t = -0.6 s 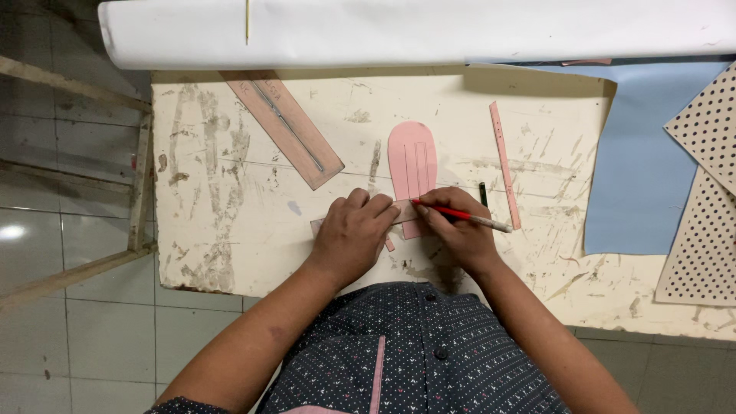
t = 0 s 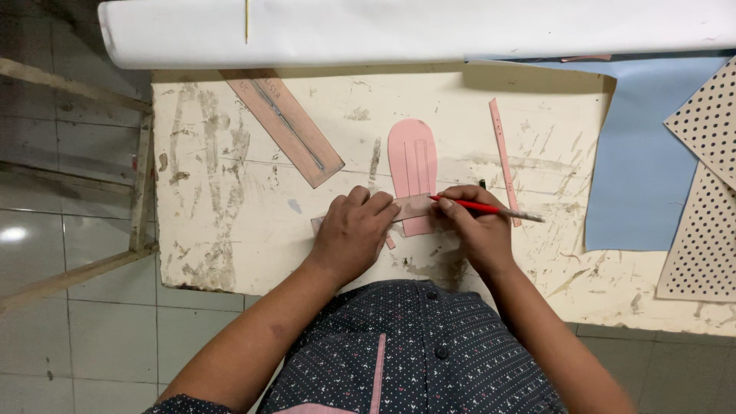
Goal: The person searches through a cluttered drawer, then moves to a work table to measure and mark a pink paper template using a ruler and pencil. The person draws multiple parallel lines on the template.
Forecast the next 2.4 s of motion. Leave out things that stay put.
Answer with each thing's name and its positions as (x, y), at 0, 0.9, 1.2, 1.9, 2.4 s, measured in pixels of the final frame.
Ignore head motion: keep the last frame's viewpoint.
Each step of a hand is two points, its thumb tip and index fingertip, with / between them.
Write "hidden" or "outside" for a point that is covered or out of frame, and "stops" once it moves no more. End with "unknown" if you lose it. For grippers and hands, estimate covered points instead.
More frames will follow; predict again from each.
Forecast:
red pencil: (485, 208) (482, 229) (495, 208) (422, 216) (422, 215)
short transparent ruler: (393, 210) (380, 219) (376, 182) (379, 168) (378, 167)
left hand: (386, 225)/(396, 207) (378, 232)/(391, 213) (379, 199)/(387, 181) (379, 178)/(386, 165) (379, 179)/(385, 165)
right hand: (446, 204)/(445, 198) (469, 217)/(442, 238) (471, 204)/(449, 194) (418, 225)/(414, 193) (418, 224)/(413, 193)

